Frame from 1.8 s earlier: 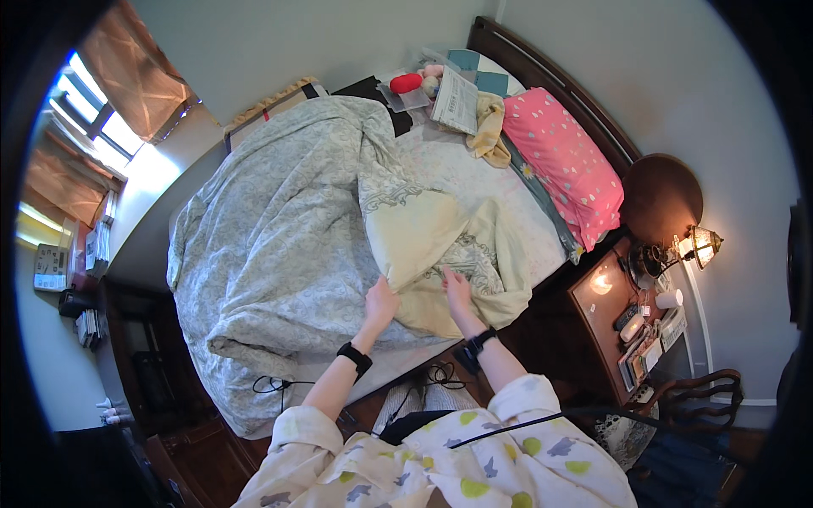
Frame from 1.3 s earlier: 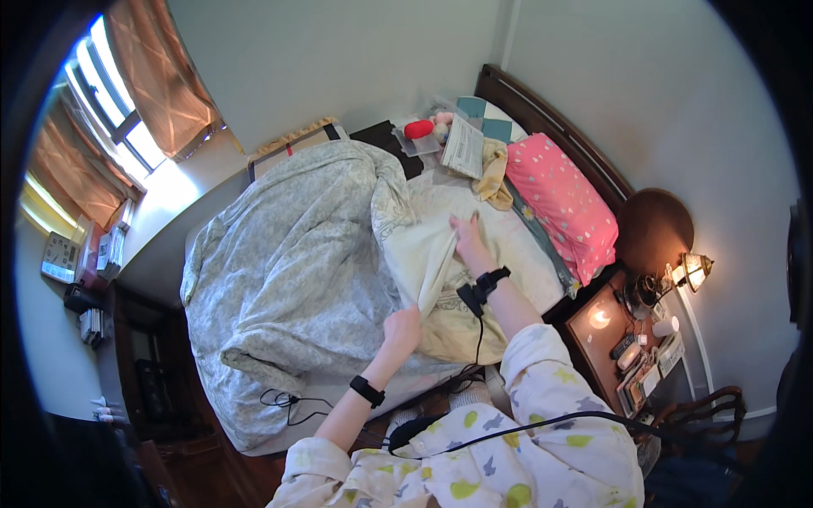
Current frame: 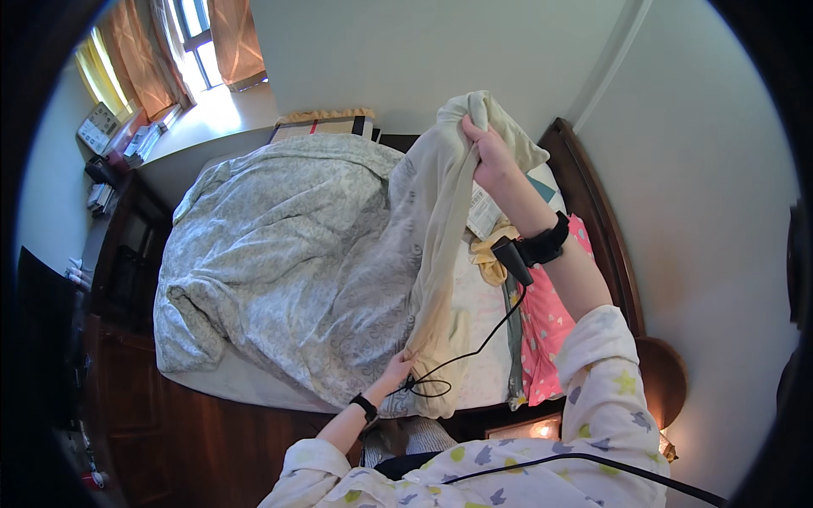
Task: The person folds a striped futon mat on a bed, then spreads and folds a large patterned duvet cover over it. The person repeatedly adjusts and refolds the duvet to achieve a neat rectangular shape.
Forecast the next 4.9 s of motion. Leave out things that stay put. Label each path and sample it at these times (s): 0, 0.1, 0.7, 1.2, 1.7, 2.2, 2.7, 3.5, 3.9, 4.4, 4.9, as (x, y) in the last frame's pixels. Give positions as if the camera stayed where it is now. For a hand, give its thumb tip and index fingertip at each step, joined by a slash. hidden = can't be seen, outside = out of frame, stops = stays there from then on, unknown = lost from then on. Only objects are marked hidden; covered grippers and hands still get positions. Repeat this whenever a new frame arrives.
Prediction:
pale green patterned duvet cover: (337, 260) (344, 259) (302, 241) (303, 256) (353, 254) (395, 238) (417, 232) (427, 245) (437, 259) (419, 261) (360, 264)
left hand: (417, 355)/(414, 348) (413, 348)/(416, 344) (212, 331)/(205, 327) (261, 386)/(260, 373) (420, 434)/(425, 421) (451, 424)/(448, 423) (530, 389)/(533, 378) (521, 361)/(520, 357) (553, 326)/(550, 326) (511, 359)/(500, 324) (453, 303)/(437, 292)
right hand: (468, 116)/(463, 113) (486, 105)/(481, 102) (391, 65)/(389, 60) (480, 100)/(474, 97) (428, 177)/(419, 169) (525, 129)/(514, 118) (581, 141)/(578, 125) (557, 318)/(556, 313) (485, 369)/(489, 363) (538, 266)/(536, 269) (480, 245)/(481, 241)

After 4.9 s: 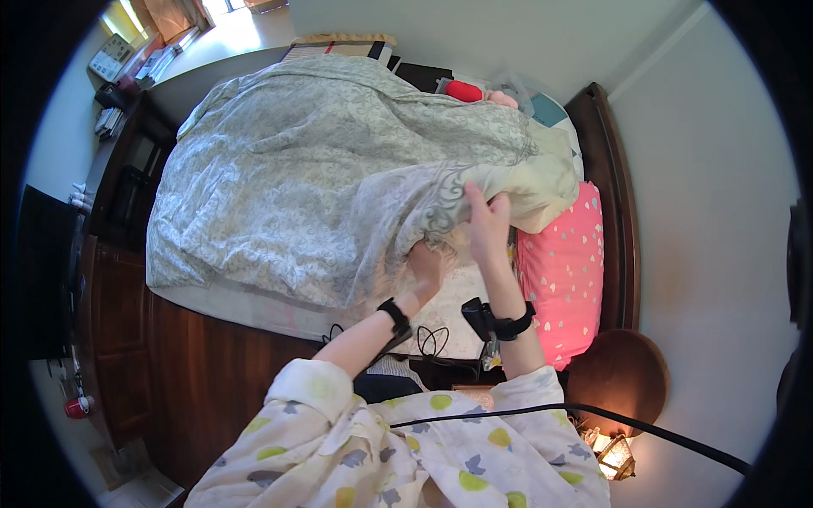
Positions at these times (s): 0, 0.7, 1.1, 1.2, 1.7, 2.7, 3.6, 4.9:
pale green patterned duvet cover: (343, 184) (346, 183) (384, 197) (392, 199) (429, 228) (413, 214) (435, 224) (419, 219)
left hand: (440, 242)/(425, 227) (395, 235)/(406, 224) (473, 312)/(485, 282) (471, 302)/(488, 280) (410, 350)/(432, 341) (397, 360)/(406, 356) (399, 358)/(408, 357) (405, 355)/(416, 348)
right hand: (472, 181)/(476, 178) (438, 268)/(438, 259) (686, 298)/(683, 284) (697, 337)/(699, 317) (714, 367)/(718, 358) (574, 345)/(577, 344) (613, 244)/(613, 242) (590, 286)/(601, 281)

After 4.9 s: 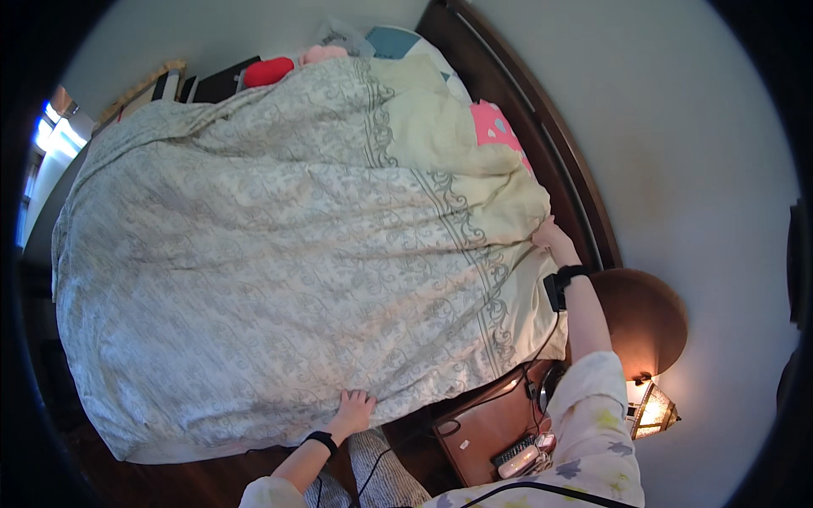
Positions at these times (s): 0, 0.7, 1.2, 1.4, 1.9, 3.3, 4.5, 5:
pale green patterned duvet cover: (292, 254) (273, 254) (212, 263) (204, 276) (272, 238) (247, 273) (173, 283) (136, 318)
left hand: (364, 413)/(371, 398) (368, 413)/(376, 400) (372, 407)/(379, 397) (375, 407)/(381, 397) (384, 412)/(389, 399) (343, 425)/(345, 413) (143, 458)/(143, 460) (112, 457)/(111, 455)
right hand: (537, 229)/(547, 215) (442, 112)/(446, 118) (239, 317)/(222, 311) (258, 249)/(247, 249) (416, 12)/outside (441, 338)/(463, 311) (202, 408)/(200, 407) (176, 417)/(185, 411)

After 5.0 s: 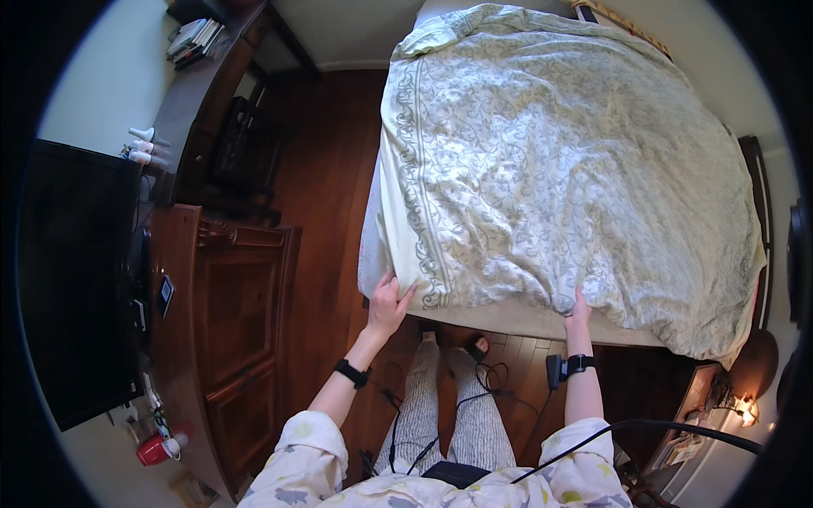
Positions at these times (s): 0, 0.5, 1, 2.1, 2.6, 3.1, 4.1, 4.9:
pale green patterned duvet cover: (572, 171) (572, 180) (601, 204) (622, 260) (578, 201) (580, 183) (580, 148) (566, 86)
left hand: (411, 289)/(400, 284) (366, 249)/(368, 222) (359, 253)/(380, 249) (303, 282)/(324, 290) (354, 313)/(362, 317) (330, 261)/(330, 267) (418, 63)/(407, 65) (414, 9)/(418, 14)
right hand: (580, 285)/(577, 283) (603, 268)/(600, 266) (560, 290)/(567, 286) (549, 403)/(551, 394) (438, 376)/(442, 371) (446, 338)/(438, 335) (416, 253)/(413, 253) (388, 140)/(387, 149)

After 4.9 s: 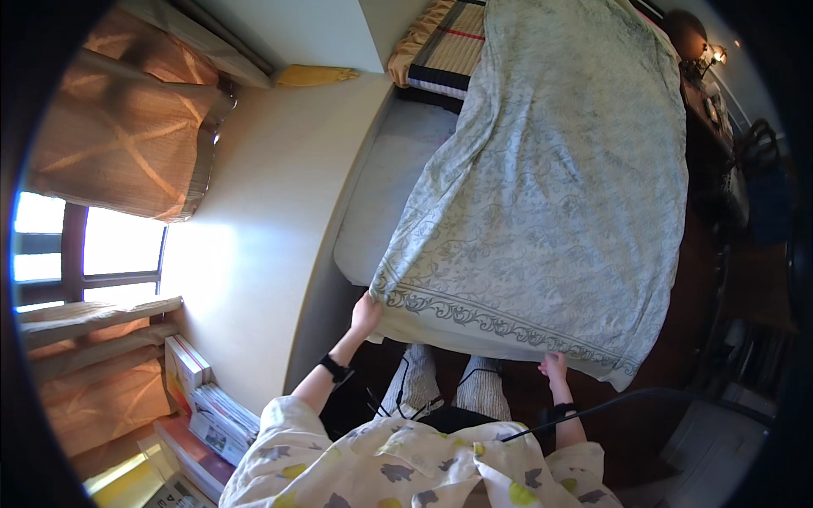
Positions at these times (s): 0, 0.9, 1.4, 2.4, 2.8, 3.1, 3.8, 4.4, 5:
pale green patterned duvet cover: (565, 184) (517, 211) (528, 207) (532, 209) (530, 206) (526, 200) (534, 186) (553, 179) (527, 196)
left hand: (383, 304)/(383, 299) (362, 285)/(364, 288) (365, 289)/(362, 291) (400, 289)/(385, 281) (403, 289)/(394, 282) (401, 294)/(394, 287) (391, 264)/(388, 262) (404, 252)/(396, 249) (401, 266)/(399, 263)
right hand: (546, 353)/(550, 353) (416, 289)/(421, 281) (451, 289)/(454, 288) (501, 296)/(505, 297) (469, 270)/(468, 262) (419, 246)/(409, 240) (419, 193)/(422, 191) (457, 183)/(459, 180) (406, 271)/(399, 260)

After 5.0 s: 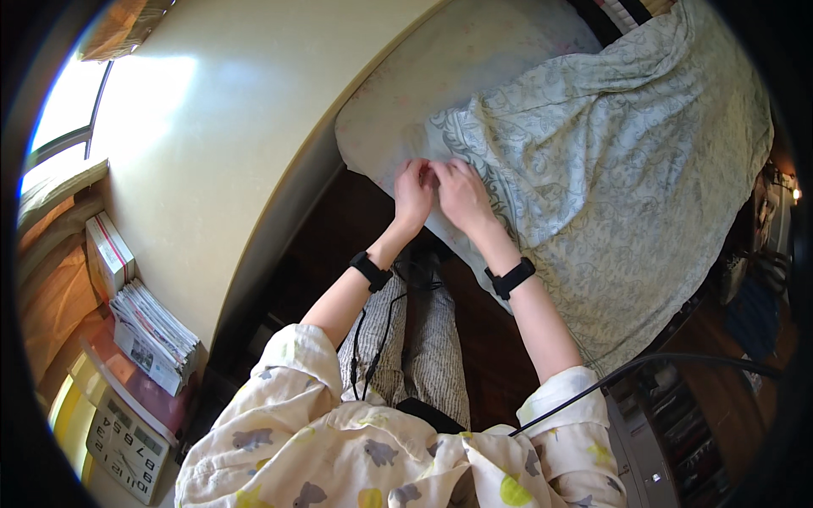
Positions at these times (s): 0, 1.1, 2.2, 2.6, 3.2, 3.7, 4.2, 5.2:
pale green patterned duvet cover: (629, 178) (629, 182) (648, 189) (764, 284) (775, 318) (766, 306) (765, 312) (761, 329)
left hand: (432, 171)/(429, 166) (430, 150)/(425, 149) (485, 233)/(487, 218) (664, 398)/(667, 382) (672, 401)/(675, 394) (683, 355)/(683, 340) (696, 297)/(699, 292) (681, 353)/(662, 321)
right hand: (441, 184)/(437, 166) (459, 184)/(460, 182) (500, 248)/(512, 240) (655, 396)/(659, 360) (662, 367)/(660, 344) (679, 335)/(676, 311) (671, 358)/(676, 343) (641, 341)/(642, 336)

